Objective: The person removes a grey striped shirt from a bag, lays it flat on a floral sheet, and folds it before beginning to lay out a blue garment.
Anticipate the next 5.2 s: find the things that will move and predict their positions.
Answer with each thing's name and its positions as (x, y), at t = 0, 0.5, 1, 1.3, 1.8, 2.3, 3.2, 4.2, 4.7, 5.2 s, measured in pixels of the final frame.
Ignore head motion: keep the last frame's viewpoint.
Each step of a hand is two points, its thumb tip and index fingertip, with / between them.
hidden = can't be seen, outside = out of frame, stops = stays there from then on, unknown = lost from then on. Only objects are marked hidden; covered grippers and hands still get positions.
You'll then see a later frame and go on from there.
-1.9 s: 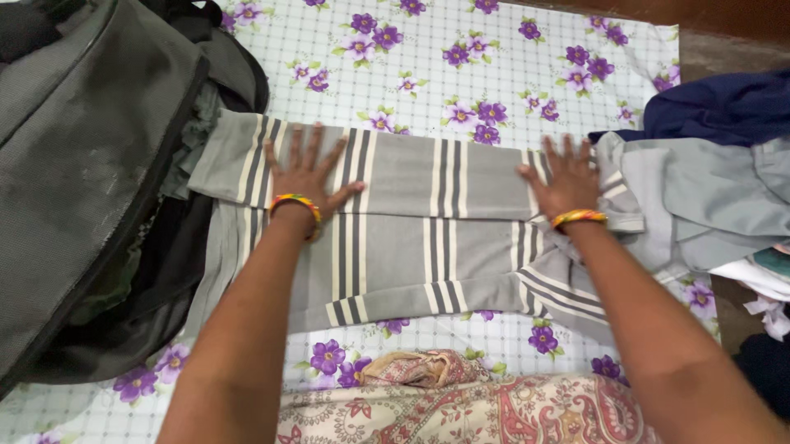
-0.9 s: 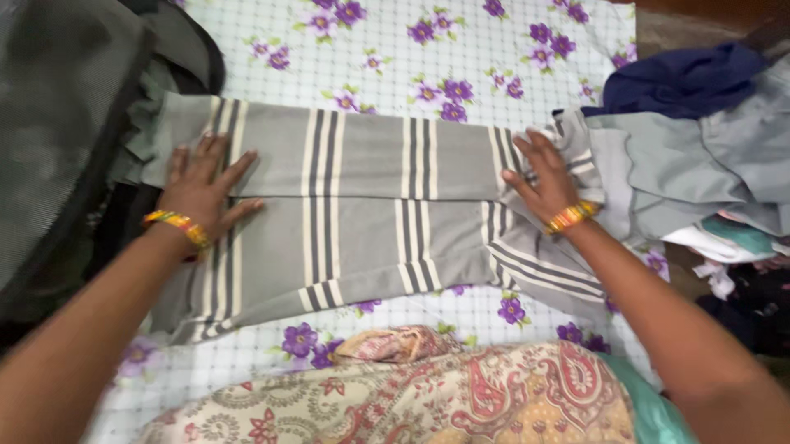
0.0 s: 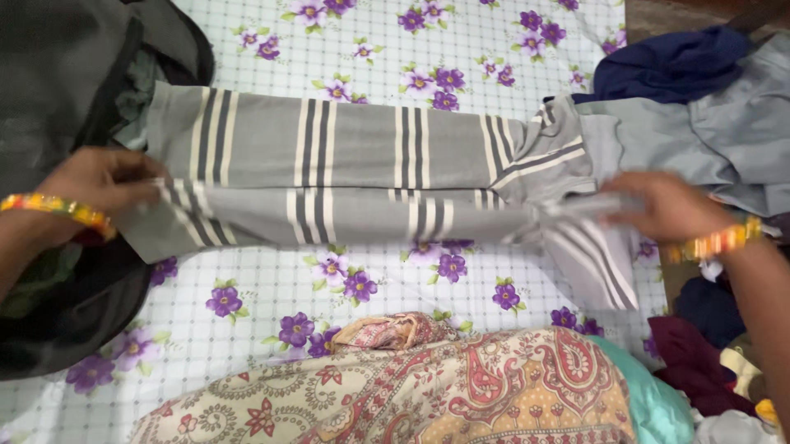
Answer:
grey striped polo shirt: (377, 179) (396, 162) (383, 224) (382, 231) (387, 232) (392, 232) (366, 232) (376, 218) stops
left hand: (165, 192)/(165, 181) (211, 198)/(174, 184) (178, 237)/(164, 223) (184, 235)/(164, 226) (294, 267)/(290, 206) (332, 260)/(320, 199) (465, 191)/(450, 154) (228, 161)/(222, 149) (262, 221)/(251, 195) (219, 204)/(210, 195)
right hand: (605, 223)/(599, 194) (561, 258)/(581, 218) (628, 289)/(594, 250) (598, 232)/(606, 201) (620, 224)/(614, 206) (623, 275)/(612, 256) (583, 193)/(593, 192) (603, 169)/(618, 174) (528, 302)/(538, 265) (596, 159)/(597, 135)

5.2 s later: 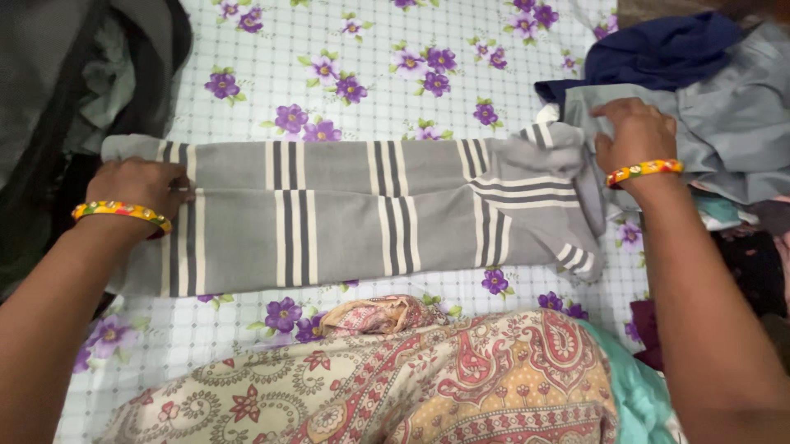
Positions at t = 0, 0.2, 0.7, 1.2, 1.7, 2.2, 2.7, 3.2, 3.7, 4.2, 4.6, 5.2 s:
grey striped polo shirt: (355, 210) (355, 205) (363, 205) (372, 204) (390, 192) (394, 201) (399, 205) (403, 207) (393, 210) (372, 202) (355, 203) (330, 199)
dark grey duffel bag: (59, 123) (59, 123) (59, 123) (59, 123) outside outside (46, 77) stops
left hand: (191, 198)/(182, 188) (185, 194)/(172, 182) (296, 250)/(293, 191) (277, 244)/(261, 189) (122, 190)/(56, 146) (107, 168)/(58, 146) (205, 217)/(199, 190) (220, 221)/(200, 197) (294, 244)/(276, 182) (265, 230)/(237, 171) (228, 225)/(193, 168) (459, 176)/(450, 145)
right hand: (585, 150)/(587, 124) (553, 179)/(568, 155) (427, 209)/(449, 145) (416, 205)/(433, 156) (450, 186)/(468, 147) (449, 188)/(464, 149) (447, 192)/(464, 154) (445, 195)/(465, 157) (442, 195)/(463, 157) (452, 198)/(465, 158) (582, 157)/(589, 145) (539, 207)/(561, 191)

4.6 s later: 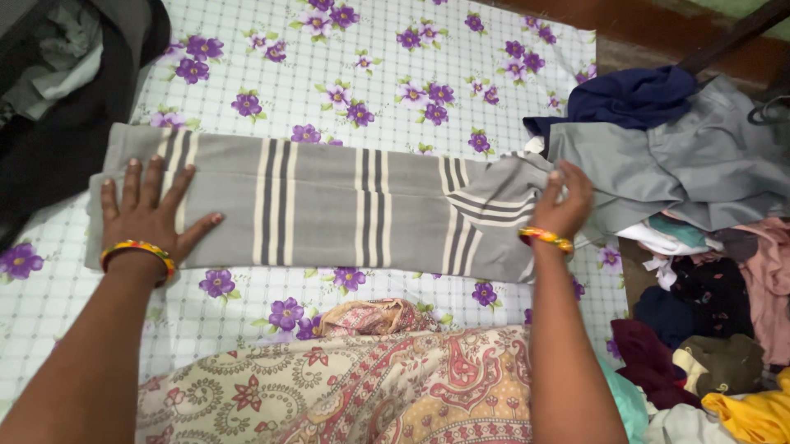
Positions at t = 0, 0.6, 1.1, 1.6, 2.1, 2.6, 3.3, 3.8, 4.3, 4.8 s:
grey striped polo shirt: (339, 206) (316, 203) (333, 202) (323, 202) (308, 202) (315, 201) (312, 205) (320, 204) stops
left hand: (219, 219)/(191, 165) (437, 187)/(430, 159) (438, 221)/(453, 200) (439, 213)/(434, 204) (493, 188)/(492, 153) (494, 199)/(503, 175) (507, 207)/(532, 177) (469, 177)/(477, 169) (423, 204)/(437, 178) (436, 187)/(431, 180)
right hand: (549, 176)/(557, 166) (510, 220)/(532, 207) (529, 242)/(516, 214) (523, 234)/(523, 230) (521, 226)/(524, 224) (516, 232)/(519, 224) (513, 236)/(519, 218) (530, 199)/(537, 189) (510, 229)/(517, 214) (517, 210)/(529, 201)

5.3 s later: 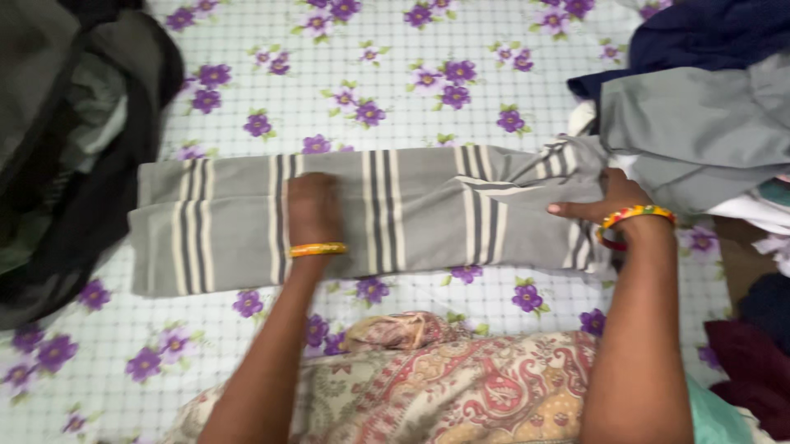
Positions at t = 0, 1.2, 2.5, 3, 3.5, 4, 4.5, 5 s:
grey striped polo shirt: (368, 213) (368, 215) (318, 210) (260, 215) (351, 204) (364, 205) (364, 210) (352, 216)
left hand: (325, 191)/(327, 180) (355, 264)/(339, 206) (286, 223)/(268, 197) (149, 241)/(129, 246) (242, 234)/(227, 225) (315, 293)/(332, 236) (288, 261)/(294, 251) (305, 266)/(297, 252)
right hand: (558, 214)/(611, 177) (555, 222)/(613, 212) (449, 230)/(456, 196) (388, 246)/(405, 208) (461, 219)/(458, 196) (463, 232)/(458, 213) (488, 225)/(479, 220) (425, 225)/(439, 215)

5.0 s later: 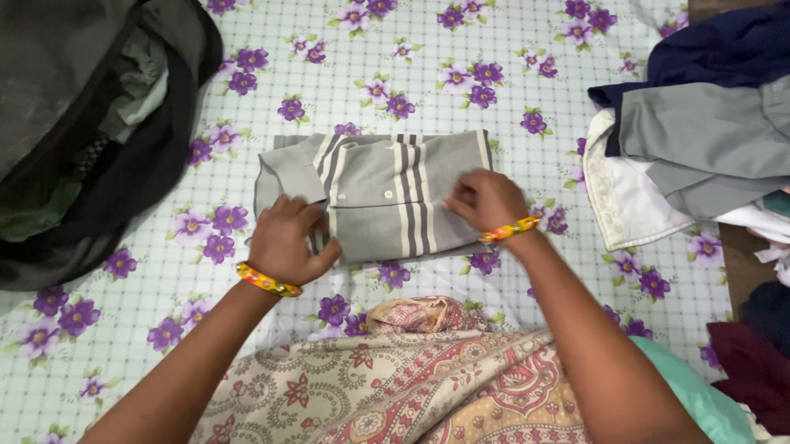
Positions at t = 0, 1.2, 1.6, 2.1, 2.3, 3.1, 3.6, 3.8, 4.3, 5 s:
grey striped polo shirt: (377, 197) (377, 202) (380, 200) (382, 205) (383, 200) (409, 172) (386, 209) (385, 209) (382, 199) (376, 202)
dark grey duffel bag: (86, 130) (86, 130) (86, 130) (86, 130) (86, 130) (86, 130) (86, 130) (86, 130) (58, 98) hidden
left hand: (327, 244)/(320, 229) (424, 220)/(407, 158) (401, 224)/(389, 169) (367, 215)/(342, 163) (419, 268)/(404, 188) (323, 160)/(343, 148) (346, 213)/(340, 174) (259, 206)/(243, 180) (134, 205)/(121, 191) (128, 292)/(143, 251)
right hand: (447, 212)/(461, 203) (423, 196)/(442, 150) (417, 210)/(439, 158) (463, 197)/(510, 165) (464, 191)/(476, 188) (459, 175)/(450, 150) (416, 267)/(408, 165) (433, 305)/(379, 207) (390, 253)/(370, 188) (394, 235)/(390, 190)

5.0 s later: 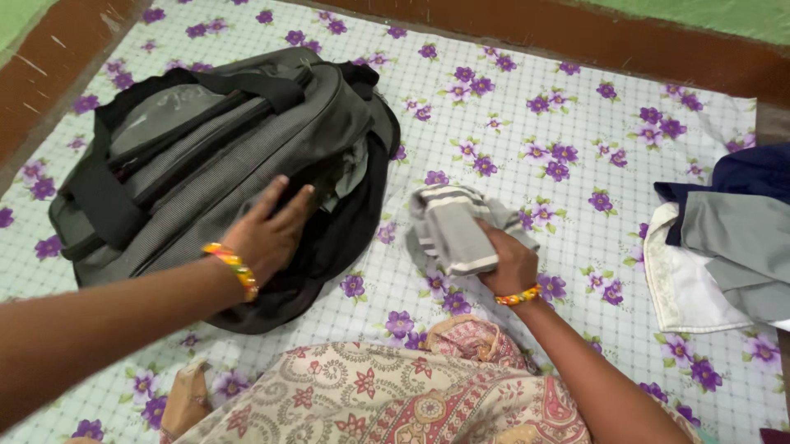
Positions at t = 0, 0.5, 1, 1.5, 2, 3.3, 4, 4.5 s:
grey striped polo shirt: (459, 229) (443, 218) (417, 157) hidden hidden hidden hidden hidden
dark grey duffel bag: (222, 179) (178, 196) (213, 195) (109, 156) (197, 174) (340, 132) stops
navy blue garment: (753, 170) (753, 170) (753, 170) (753, 170) (753, 170) (785, 157) (633, 203) (515, 203)
left hand: (271, 261)/(284, 233) (307, 243)/(293, 194) (174, 76)/(184, 74) (241, 158)/(248, 145) (292, 335)/(351, 271) (444, 245)/(436, 229) (519, 216)/(514, 210) (384, 182)/(371, 164)
right hand: (468, 260)/(474, 222) (447, 257)/(456, 241) (402, 221)/(432, 189) (245, 141)/(220, 113) (343, 220)/(328, 190) outside (537, 249)/(528, 237) (582, 215)/(595, 198)

